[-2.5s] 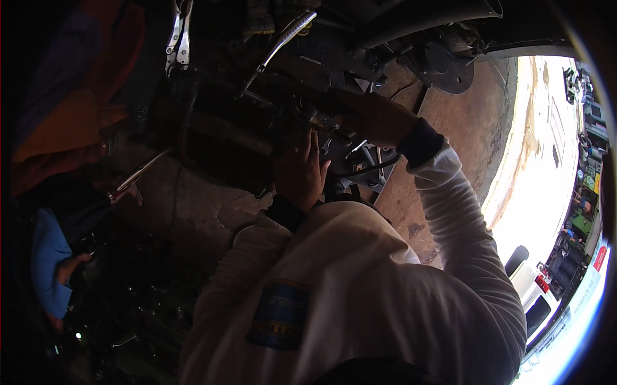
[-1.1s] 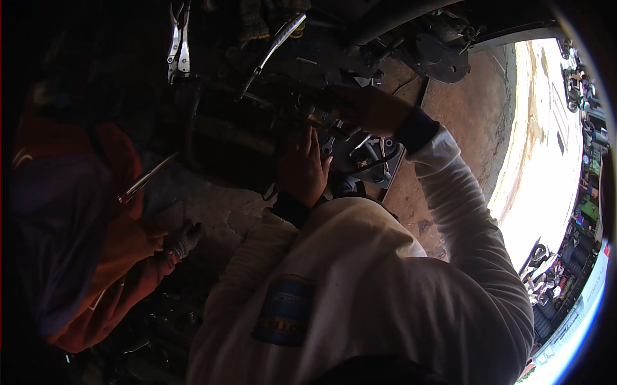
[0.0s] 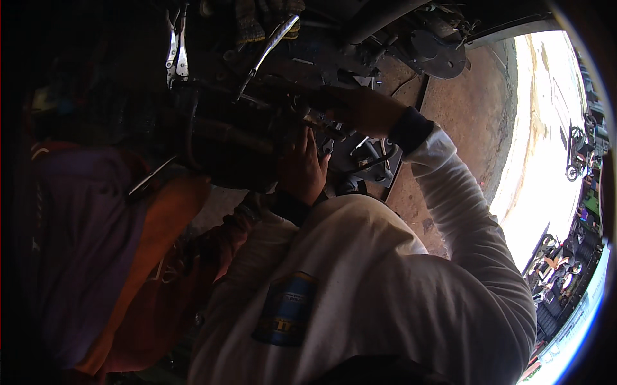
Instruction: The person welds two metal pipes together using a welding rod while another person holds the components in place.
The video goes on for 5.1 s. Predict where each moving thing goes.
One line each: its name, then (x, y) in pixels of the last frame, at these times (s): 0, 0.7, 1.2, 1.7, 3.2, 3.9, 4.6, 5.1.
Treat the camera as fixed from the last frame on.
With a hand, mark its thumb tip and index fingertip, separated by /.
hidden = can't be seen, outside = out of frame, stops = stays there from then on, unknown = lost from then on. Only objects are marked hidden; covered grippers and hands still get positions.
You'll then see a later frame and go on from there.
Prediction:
welding electrode holder: (321, 105) (361, 92) (374, 121) (355, 125) (362, 119) (358, 114) (364, 116) (358, 116)
left hand: (328, 156)/(309, 129) (324, 159)/(311, 130) (320, 158)/(305, 129) (316, 159)/(304, 130) (318, 179)/(319, 167) (323, 182)/(323, 171) (311, 190)/(312, 180) (313, 196)/(311, 185)
right hand: (330, 113)/(322, 91) (380, 120)/(372, 98) (386, 138)/(381, 126) (365, 146)/(373, 129) (369, 140)/(365, 135) (364, 136)/(361, 132) (371, 134)/(365, 131) (364, 136)/(363, 131)

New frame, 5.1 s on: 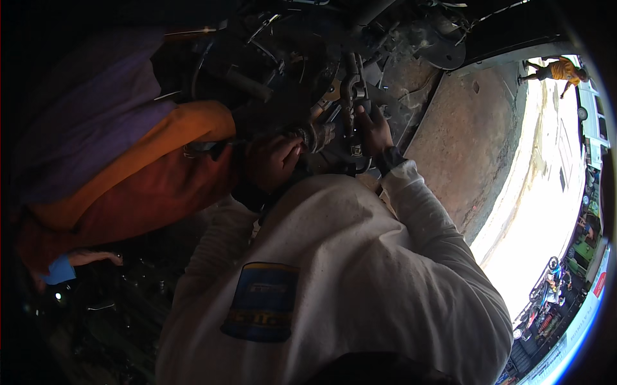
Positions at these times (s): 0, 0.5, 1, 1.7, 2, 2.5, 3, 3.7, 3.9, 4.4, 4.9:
welding electrode holder: (355, 92) (366, 96) (362, 96) (347, 89) (349, 89) (348, 91) (362, 84) (356, 93) (358, 101) (374, 91) (361, 95)
left hand: (298, 151)/(298, 141) (315, 160)/(316, 150) (316, 166)/(318, 155) (310, 165)/(311, 154) (310, 162)/(311, 151) (311, 156)/(312, 146) (313, 152)/(314, 142) (311, 152)/(313, 143) (315, 154)/(318, 145) (315, 157)/(317, 146) (319, 154)/(320, 144)
right hand: (358, 109)/(358, 109) (368, 113)/(367, 111) (365, 113)/(362, 110) (352, 106)/(355, 103) (355, 104)/(355, 103) (350, 108)/(356, 107) (365, 99)/(364, 98) (356, 111)/(358, 108) (359, 108)/(356, 115) (373, 107)/(369, 105) (367, 124)/(376, 105)

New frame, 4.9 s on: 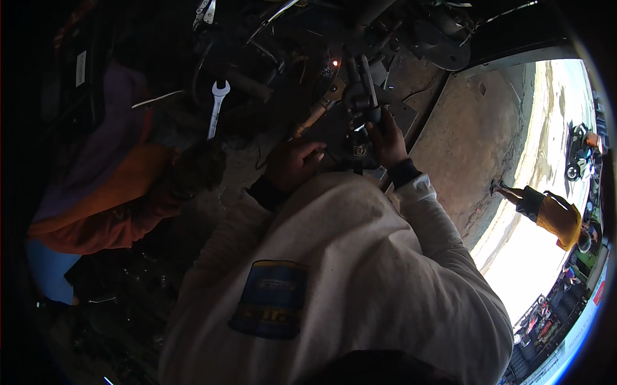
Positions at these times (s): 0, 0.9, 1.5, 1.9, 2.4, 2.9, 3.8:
welding electrode holder: (362, 96) (333, 94) (320, 92) (322, 85) (330, 89) (350, 58) (335, 61)
left hand: (318, 155)/(320, 144) (325, 154)/(326, 144) (332, 152)/(333, 132) (340, 146)/(343, 129) (318, 153)/(324, 142) (312, 103)/(313, 86) (311, 91)/(313, 79)
right hand: (368, 125)/(378, 107) (343, 128)/(353, 100) (331, 124)/(342, 94) (329, 115)/(339, 89) (345, 115)/(350, 90) (362, 87)/(363, 70) (349, 73)/(343, 50)

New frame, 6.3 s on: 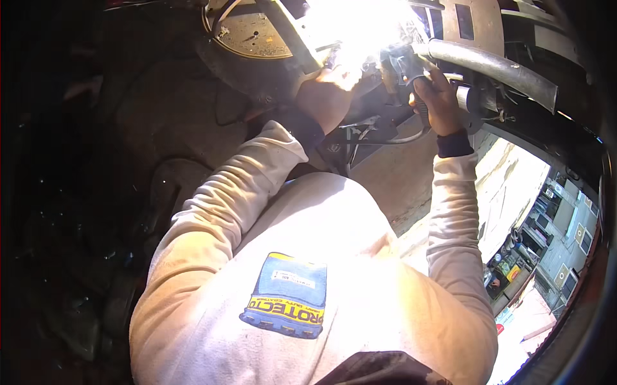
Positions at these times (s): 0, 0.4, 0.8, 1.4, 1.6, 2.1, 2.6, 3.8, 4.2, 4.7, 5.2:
welding electrode holder: (400, 60) (406, 60) (401, 59) (390, 54) (389, 55) (407, 59) (404, 61) (390, 55) (389, 54) (405, 60) (400, 67)

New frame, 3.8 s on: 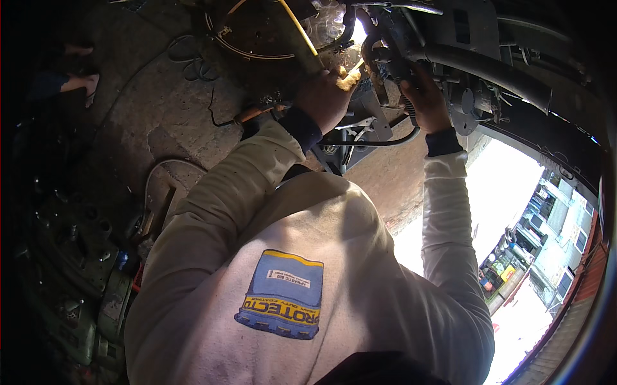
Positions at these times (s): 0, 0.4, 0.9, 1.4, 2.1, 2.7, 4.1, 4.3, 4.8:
welding electrode holder: (388, 57) (386, 56) (402, 62) (397, 69) (397, 73) (411, 71) (393, 68) (393, 67) (403, 64)
right hand: (402, 82)/(404, 63) (400, 81)/(403, 62) (412, 88)/(412, 67) (409, 93)/(408, 73) (415, 99)/(415, 77) (423, 96)/(424, 72) (413, 93)/(412, 69) (413, 91)/(413, 67) (418, 89)/(417, 66)

